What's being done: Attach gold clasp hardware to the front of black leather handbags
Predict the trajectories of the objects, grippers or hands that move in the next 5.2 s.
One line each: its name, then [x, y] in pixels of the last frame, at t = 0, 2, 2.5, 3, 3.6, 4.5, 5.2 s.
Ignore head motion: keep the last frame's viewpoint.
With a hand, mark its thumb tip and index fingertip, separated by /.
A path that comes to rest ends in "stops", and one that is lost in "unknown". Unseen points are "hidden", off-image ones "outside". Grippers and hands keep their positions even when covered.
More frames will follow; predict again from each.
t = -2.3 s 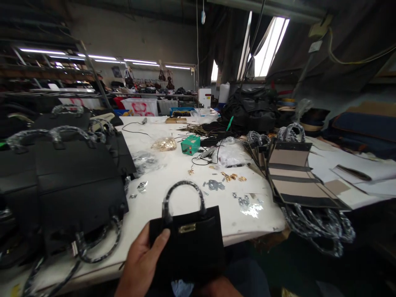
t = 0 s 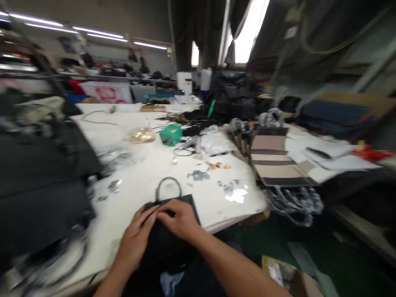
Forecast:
black leather handbag panel with gold clasp: [170, 235] [169, 235] [163, 238] [164, 237] [164, 237] [164, 234] [163, 238]
left hand: [158, 214]/[160, 208] [157, 212]/[159, 207] [150, 218]/[157, 210] [151, 218]/[156, 212] [152, 218]/[142, 206] [153, 217]/[161, 212] [151, 219]/[160, 214]
right hand: [157, 216]/[154, 216] [155, 214]/[156, 214] [158, 215]/[156, 216] [159, 216]/[160, 206] [169, 216]/[168, 211] [181, 212]/[177, 211] [174, 214]/[169, 211]

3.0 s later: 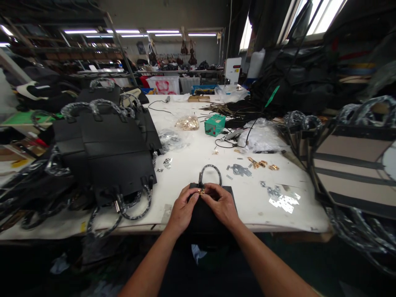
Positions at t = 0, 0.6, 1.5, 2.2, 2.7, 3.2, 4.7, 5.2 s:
left hand: [198, 195]/[201, 191] [197, 195]/[189, 182] [200, 195]/[205, 192] [198, 195]/[205, 194] [198, 197]/[205, 194] [198, 196]/[203, 194] stops
right hand: [205, 195]/[205, 187] [214, 198]/[212, 194] [224, 199]/[220, 196] [216, 198]/[212, 194] [213, 197]/[209, 195] [216, 196]/[211, 193] [209, 199]/[207, 197] [209, 198]/[208, 196]

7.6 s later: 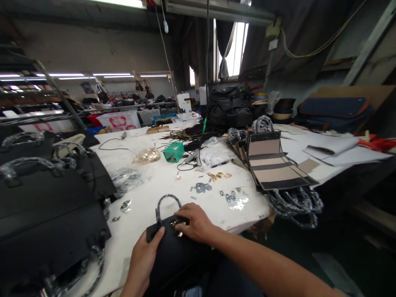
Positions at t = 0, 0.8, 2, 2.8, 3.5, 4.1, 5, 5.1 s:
black leather handbag panel with gold clasp: [176, 252] [176, 246] [166, 263] [156, 262] [159, 266] [160, 266] [164, 266] [169, 259]
left hand: [163, 226]/[160, 224] [154, 232]/[152, 232] [155, 240]/[149, 249] [145, 242]/[148, 233] [144, 246]/[150, 234] [147, 247]/[152, 234] [148, 241]/[151, 232] [148, 241]/[151, 231]
right hand: [176, 226]/[174, 217] [221, 178]/[220, 178] [163, 231]/[164, 230] [152, 238]/[145, 236] [156, 238]/[156, 236] [156, 237]/[157, 236] [157, 236]/[154, 235] [156, 236]/[153, 234]

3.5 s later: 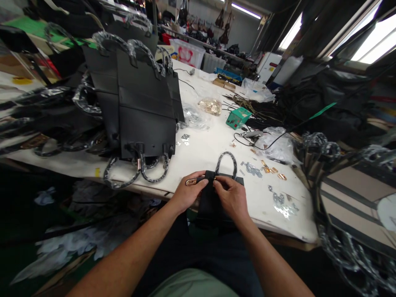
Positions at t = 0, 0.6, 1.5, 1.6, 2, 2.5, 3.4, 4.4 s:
black leather handbag panel with gold clasp: [213, 203] [212, 203] [215, 205] [220, 204] [222, 197] [225, 196] [221, 200] [223, 198]
left hand: [209, 181]/[210, 174] [209, 183]/[210, 175] [210, 179]/[209, 173] [211, 179]/[208, 172] [210, 174]/[204, 168] [214, 175]/[206, 169] stops
right hand: [217, 182]/[214, 179] [215, 181]/[213, 179] [215, 180]/[211, 177] [215, 180]/[212, 176] [269, 170]/[266, 167] [275, 168]/[273, 168] [234, 180]/[228, 172] [245, 187]/[235, 184]

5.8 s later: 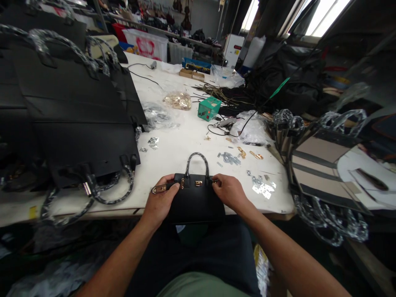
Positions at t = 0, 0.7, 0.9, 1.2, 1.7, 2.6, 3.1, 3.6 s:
black leather handbag panel with gold clasp: [196, 199] [200, 204] [199, 206] [199, 207] [199, 209] [199, 214] hidden [307, 252]
left hand: [181, 184]/[179, 178] [210, 186]/[208, 175] [209, 187]/[205, 172] [210, 189]/[205, 180] [209, 188]/[207, 184] [209, 193]/[212, 190] unknown
right hand: [217, 184]/[212, 181] [217, 185]/[214, 182] [217, 187]/[215, 183] [219, 188]/[215, 184] [219, 191]/[213, 189] [228, 197]/[230, 178] unknown

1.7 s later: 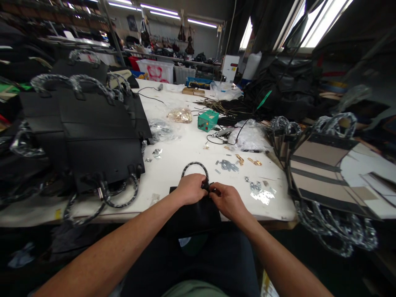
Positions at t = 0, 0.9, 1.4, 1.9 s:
black leather handbag panel with gold clasp: [196, 213] [193, 215] hidden [272, 240]
right hand: [213, 195]/[209, 193] [219, 199]/[222, 182] unknown

